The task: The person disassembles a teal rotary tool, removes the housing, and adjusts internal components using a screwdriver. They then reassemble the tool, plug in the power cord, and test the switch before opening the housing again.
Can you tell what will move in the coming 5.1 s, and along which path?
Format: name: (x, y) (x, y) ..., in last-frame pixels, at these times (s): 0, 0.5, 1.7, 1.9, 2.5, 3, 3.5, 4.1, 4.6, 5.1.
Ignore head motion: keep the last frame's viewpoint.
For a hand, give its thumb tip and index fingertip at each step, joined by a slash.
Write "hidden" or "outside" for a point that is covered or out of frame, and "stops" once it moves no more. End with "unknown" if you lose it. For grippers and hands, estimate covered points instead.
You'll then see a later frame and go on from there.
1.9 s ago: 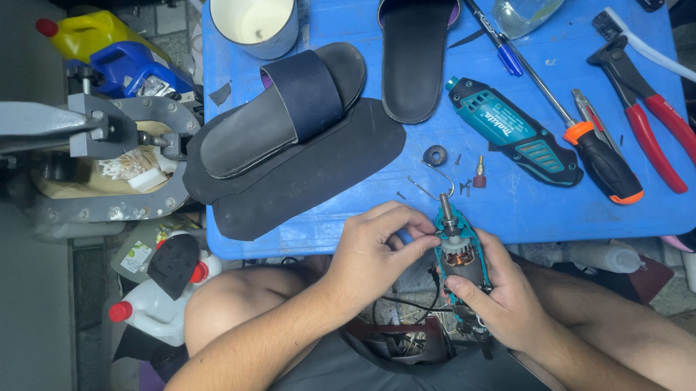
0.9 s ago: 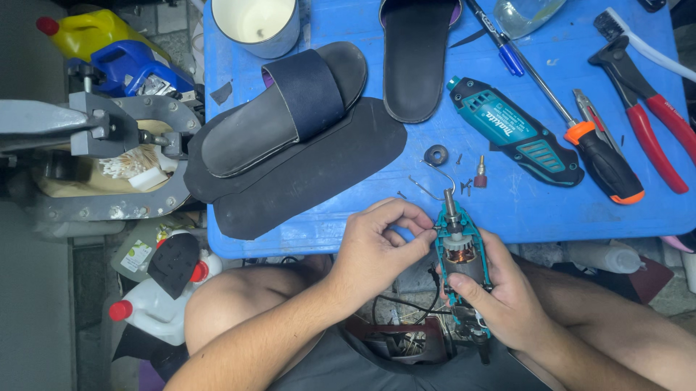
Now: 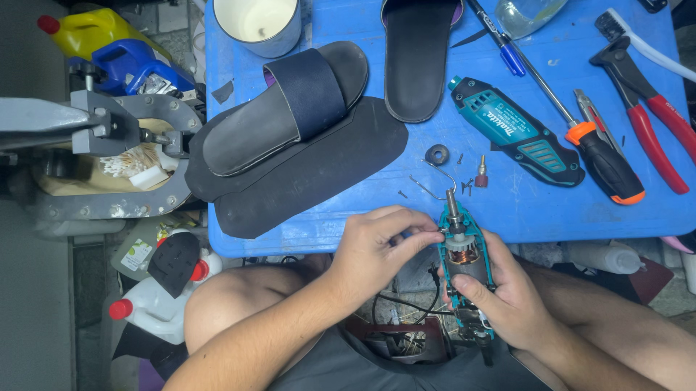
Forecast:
left hand: (436, 240)/(432, 229) (428, 244)/(436, 228) (434, 245)/(440, 226) (432, 244)/(440, 229) (427, 249)/(443, 234) (428, 251)/(440, 232) (435, 244)/(431, 235) (431, 242)/(429, 242) stops
right hand: (459, 280)/(453, 235) (467, 279)/(453, 241) (483, 269)/(449, 234) (484, 267)/(447, 231) (490, 257)/(442, 241) (489, 264)/(444, 240) (457, 284)/(457, 236) stops

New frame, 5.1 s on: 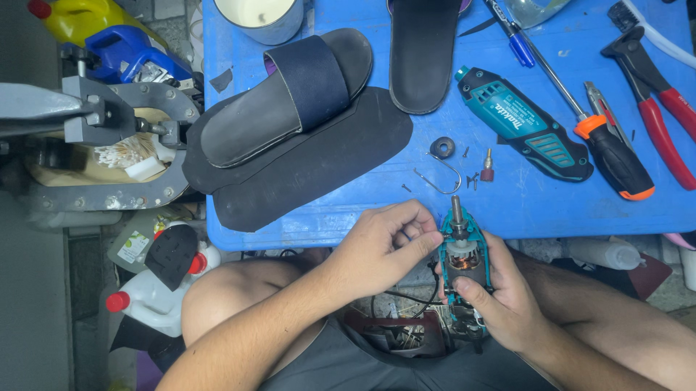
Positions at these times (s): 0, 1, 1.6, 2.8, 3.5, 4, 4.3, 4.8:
left hand: (437, 240)/(427, 239) (437, 236)/(429, 236) (435, 233)/(433, 223) (439, 241)/(433, 227) (426, 248)/(441, 232) (435, 241)/(433, 229) (436, 231)/(437, 231) (433, 225)/(436, 228)
right hand: (459, 280)/(458, 233) (459, 279)/(459, 230) (461, 279)/(455, 236) (461, 276)/(461, 229) (464, 276)/(456, 234) (463, 275)/(450, 244) (466, 272)/(455, 236) (464, 270)/(458, 231)

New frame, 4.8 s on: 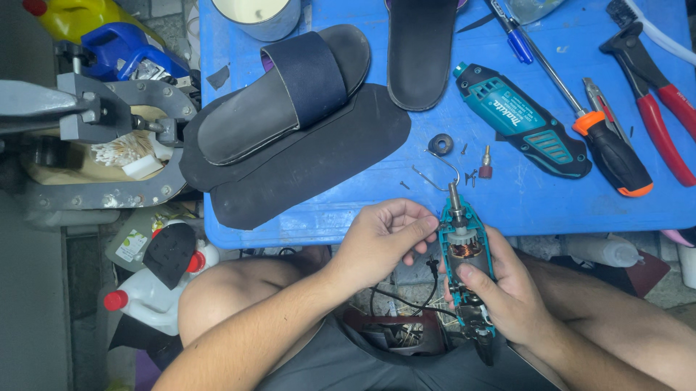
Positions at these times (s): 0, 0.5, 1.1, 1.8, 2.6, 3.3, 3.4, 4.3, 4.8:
teal rotary tool body with motor: (468, 262) (465, 260) (462, 262) (462, 262) (468, 265) (468, 268) (468, 269) (467, 269) (430, 243)
left hand: (432, 222)/(434, 226) (435, 232)/(436, 221) (437, 232)/(423, 230) (436, 232)/(432, 225) (426, 226)/(430, 221) (433, 235)/(432, 225) (434, 237)/(433, 228) (426, 264)/(407, 212) (369, 253)/(422, 217)
right hand: (462, 268)/(457, 229) (457, 268)/(456, 228) (454, 272)/(454, 230) (455, 272)/(455, 229) (466, 271)/(450, 236) (467, 271)/(449, 244) (467, 271)/(448, 244) (458, 276)/(462, 234) (423, 255)/(425, 216)

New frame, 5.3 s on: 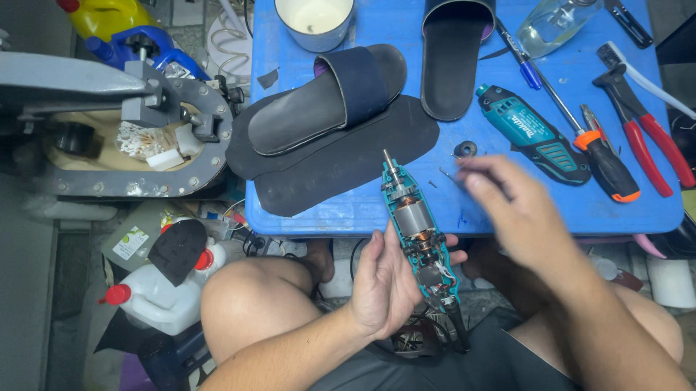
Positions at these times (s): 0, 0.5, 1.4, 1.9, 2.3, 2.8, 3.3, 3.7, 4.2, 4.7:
teal rotary tool body with motor: (419, 235) (418, 232) (426, 235) (433, 237) (432, 238) (434, 239) (436, 240) (435, 240) (429, 231) (441, 231)
teal Makita housing half: (533, 134) (520, 125) (546, 133) stops
left hand: (372, 227)/(421, 204) (400, 237)/(419, 207) (399, 239)/(431, 219) (408, 249)/(425, 213) (410, 252)/(423, 211) (412, 253)/(427, 210) (406, 244)/(436, 215) (400, 239)/(437, 216) (390, 228)/(435, 210) (417, 234)/(436, 202)
right hand: (475, 187)/(465, 169) (520, 152)/(536, 115) (494, 220)/(494, 204) (465, 265)/(462, 247) (468, 261)/(462, 248) (464, 259)/(457, 249) (466, 254)/(460, 259) (461, 259)/(464, 263) (542, 180)/(553, 173) (537, 170)/(570, 136)

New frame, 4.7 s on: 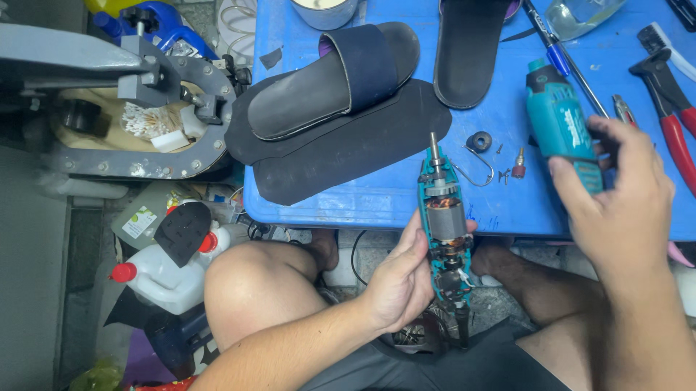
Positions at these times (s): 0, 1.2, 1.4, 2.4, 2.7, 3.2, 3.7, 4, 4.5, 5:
teal rotary tool body with motor: (446, 228) (454, 222) (453, 220) (456, 217) (459, 214) (468, 195) (474, 192) (479, 194) (485, 198) (482, 200)
teal Makita housing half: (562, 130) (470, 217) (470, 215) (473, 213) (478, 211) (493, 194) (504, 194) (507, 197) (515, 202) (509, 203)
left hand: (420, 229)/(443, 196) (451, 237)/(431, 188) (451, 235)/(433, 185) (450, 227)/(439, 180) (452, 228)/(441, 178) (486, 247)/(451, 169) (488, 256)/(453, 168) (484, 262)/(454, 172) (485, 280)/(460, 178) (482, 279)/(459, 176)
right hand: (555, 167)/(595, 131) (476, 252)/(488, 198) (478, 253)/(489, 206) (481, 239)/(490, 199) (481, 233)/(498, 193) (500, 200)/(512, 155) (510, 204)/(528, 155) (511, 214)/(527, 162) (510, 225)/(536, 177) (505, 224)/(529, 174)

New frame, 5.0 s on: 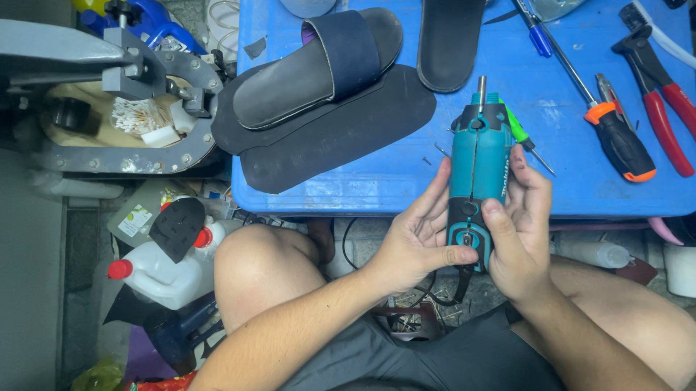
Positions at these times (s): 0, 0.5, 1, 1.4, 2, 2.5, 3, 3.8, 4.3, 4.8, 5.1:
teal rotary tool body with motor: (469, 182) (457, 193) (462, 209) (464, 207) (466, 201) (465, 208) (461, 213) (469, 238) stops
teal Makita housing half: (490, 180) (471, 193) (457, 199) (458, 198) (461, 193) (459, 201) (456, 206) (468, 235) (482, 246) stops
left hand: (469, 260)/(446, 160) (466, 245)/(445, 160) (424, 216)/(462, 195) (432, 203)/(450, 207) (450, 214)/(450, 177) (449, 221)/(451, 186) (444, 225)/(448, 188) (465, 263)/(439, 218) (470, 297)/(460, 273) (474, 285)/(443, 253) (473, 295)/(460, 262)
right hand: (491, 205)/(514, 156) (484, 215)/(494, 170) (486, 198)/(468, 169) (480, 217)/(476, 175) (472, 220)/(482, 167) (466, 227)/(473, 175) (461, 233)/(471, 175) (461, 229)/(463, 198) (496, 232)/(463, 203) (511, 209)/(479, 205) (508, 215)/(473, 194)

